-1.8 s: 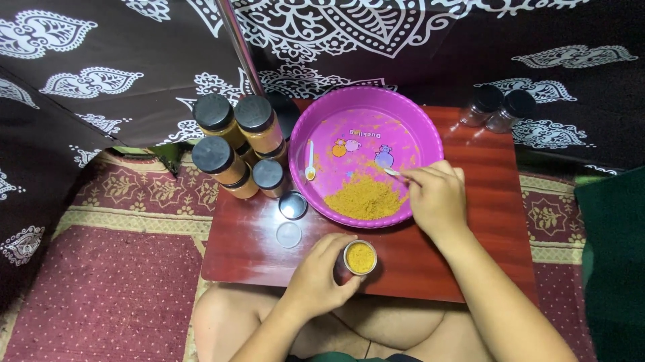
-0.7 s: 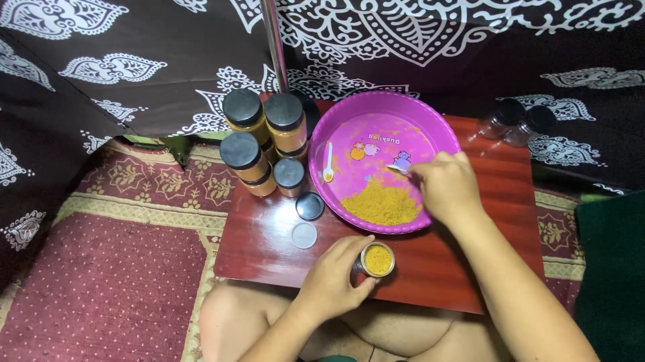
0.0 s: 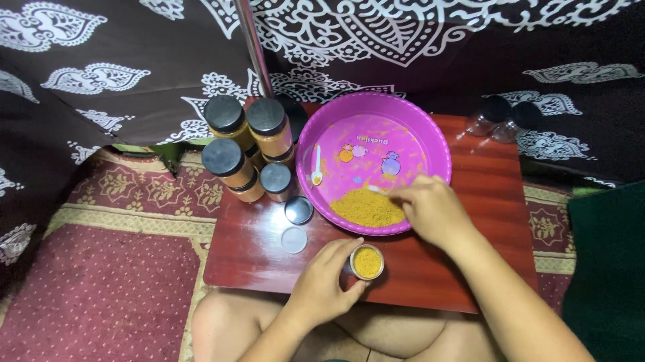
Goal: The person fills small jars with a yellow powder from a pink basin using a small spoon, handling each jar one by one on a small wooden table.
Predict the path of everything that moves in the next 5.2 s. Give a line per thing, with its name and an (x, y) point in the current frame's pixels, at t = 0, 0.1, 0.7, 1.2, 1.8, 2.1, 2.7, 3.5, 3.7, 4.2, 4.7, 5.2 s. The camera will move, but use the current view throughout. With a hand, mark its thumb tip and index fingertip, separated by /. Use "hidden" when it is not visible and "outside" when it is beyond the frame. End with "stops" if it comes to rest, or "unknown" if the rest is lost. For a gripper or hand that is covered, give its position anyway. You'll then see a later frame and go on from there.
small white plastic spoon: (381, 191) (380, 198) (386, 181) (396, 186) (392, 197) (403, 198) (399, 195) (397, 202) (386, 219) (372, 235) (371, 241) (402, 201)
left hand: (361, 285)/(361, 240) (360, 285)/(361, 240) (359, 285)/(361, 240) (359, 285)/(360, 240) (361, 284)/(361, 239) (362, 284)/(360, 239) (362, 284)/(360, 239) (365, 279)/(362, 234) (370, 272)/(363, 229) (368, 274)/(363, 230) stops
right hand: (407, 203)/(392, 194) (408, 207)/(393, 201) (407, 188)/(397, 180) (425, 189)/(406, 182) (419, 206)/(403, 199) (429, 197)/(412, 190) (420, 191)/(398, 190) (425, 196)/(401, 196) (419, 212)/(393, 208) (410, 234)/(386, 231) (409, 238)/(386, 236) (430, 212)/(421, 207)

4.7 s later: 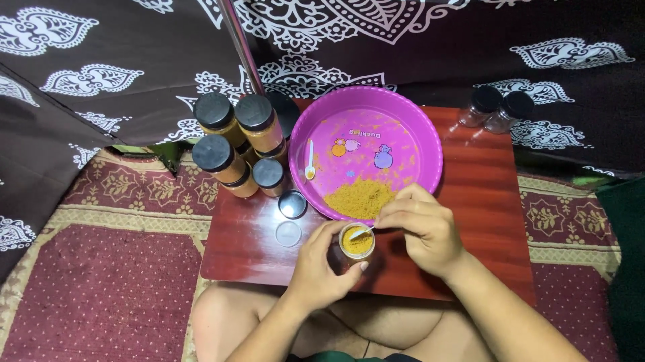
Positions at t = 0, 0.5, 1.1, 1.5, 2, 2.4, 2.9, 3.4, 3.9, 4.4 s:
small open jar of yellow powder: (356, 245) (353, 248) (350, 258) (350, 258) (350, 256) (343, 247) (349, 248) stops
small white plastic spoon: (363, 232) (394, 192) (398, 177) (400, 178) (396, 180) (369, 183) (374, 209) (385, 210) (387, 192) (367, 192)
left hand: (360, 267)/(352, 226) (358, 268)/(346, 229) (353, 278)/(343, 243) (355, 277)/(343, 242) (355, 274)/(345, 235) (348, 268)/(338, 227) (351, 267)/(343, 227) stops
right hand: (401, 229)/(378, 228) (422, 203)/(412, 198) (421, 191)/(413, 182) (422, 193)/(414, 183) (417, 191)/(409, 183) (393, 189)/(380, 184) (401, 214)/(387, 208) (412, 212)/(400, 207) (406, 194)/(389, 190) (396, 199)/(381, 194)

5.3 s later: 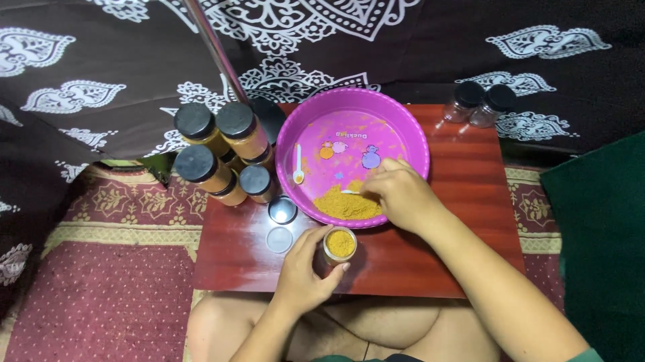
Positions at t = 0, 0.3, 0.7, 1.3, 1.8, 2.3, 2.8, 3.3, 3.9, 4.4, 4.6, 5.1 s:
small white plastic spoon: (353, 192) (369, 180) (368, 188) (370, 187) (355, 209) (345, 223) (385, 185) (384, 188) (389, 182) (394, 177) stops
right hand: (378, 193)/(364, 192) (391, 183)/(375, 174) (392, 180)/(371, 183) (389, 178)/(369, 184) (388, 201)/(363, 203) (381, 225)/(362, 221) (407, 195)/(397, 189) (404, 194)/(394, 192) (407, 196)/(398, 185) (410, 182)/(399, 181) stops

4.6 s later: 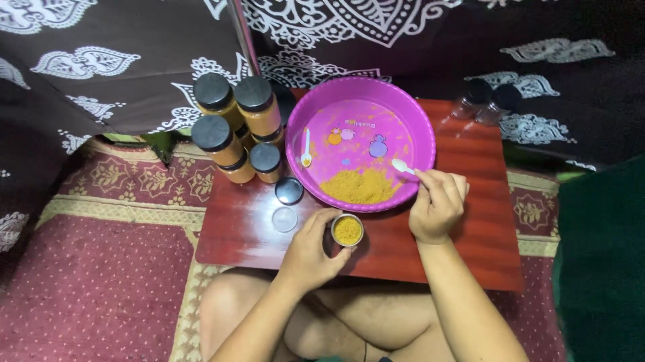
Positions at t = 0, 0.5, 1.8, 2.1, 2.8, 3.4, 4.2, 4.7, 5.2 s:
small white plastic spoon: (406, 169) (406, 169) (403, 172) (399, 174) (387, 181) (370, 180) (375, 175) (380, 177) (382, 174)
right hand: (421, 173)/(410, 172) (422, 173)/(411, 172) (416, 179)/(410, 172) (414, 185)/(407, 173) (405, 183)/(395, 179) (380, 170)/(378, 175) (393, 172)/(381, 175) (396, 170)/(381, 178) (398, 168)/(379, 173)

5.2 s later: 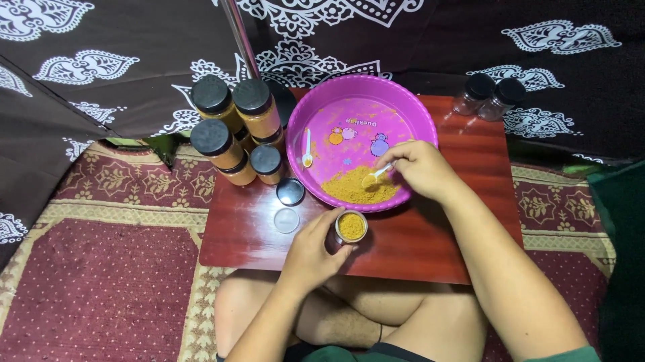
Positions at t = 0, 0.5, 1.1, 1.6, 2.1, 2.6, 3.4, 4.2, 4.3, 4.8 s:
small open jar of yellow powder: (349, 228) (348, 227) (349, 228) (351, 232) (351, 232) (351, 235) (350, 241) stops
small white plastic spoon: (381, 172) (358, 204) (393, 177) (400, 170) stops
left hand: (349, 252)/(345, 209) (350, 250)/(343, 208) (351, 251)/(345, 210) (351, 253)/(350, 212) (350, 253)/(350, 214) (348, 254)/(349, 220) (352, 263)/(350, 224) (350, 257)/(349, 228) (349, 254)/(347, 225) (349, 252)/(344, 225)
right hand: (396, 165)/(378, 171) (380, 196)/(362, 202) (414, 175)/(399, 176) (419, 176)/(407, 173) (417, 177)/(412, 175) (416, 179)/(411, 178) (422, 183)/(411, 179) stops

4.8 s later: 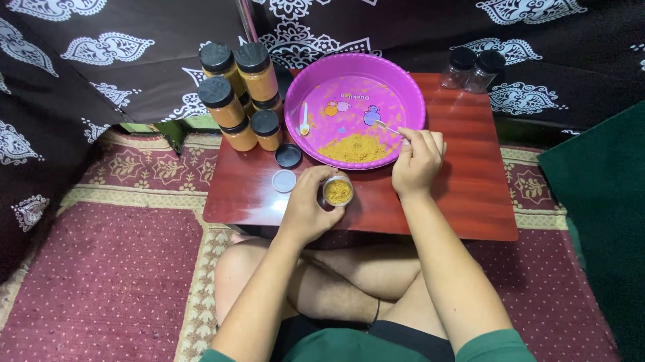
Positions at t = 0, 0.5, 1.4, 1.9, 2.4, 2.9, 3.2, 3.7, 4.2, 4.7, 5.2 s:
small white plastic spoon: (388, 128) (388, 127) (389, 127) (386, 131) (377, 148) (368, 154) (391, 135) (344, 138) (334, 143) (353, 140) (372, 137)
left hand: (340, 206)/(334, 177) (341, 204)/(332, 176) (342, 206)/(335, 174) (344, 206)/(334, 166) stops
right hand: (406, 134)/(395, 133) (406, 135)/(395, 133) (405, 136)/(395, 132) (404, 139)/(392, 135) (391, 148)/(378, 147) (385, 150)/(374, 154) (408, 136)/(398, 135) (361, 137)/(356, 132) (354, 139)/(348, 136) (374, 138)/(364, 139) (387, 130)/(370, 135)

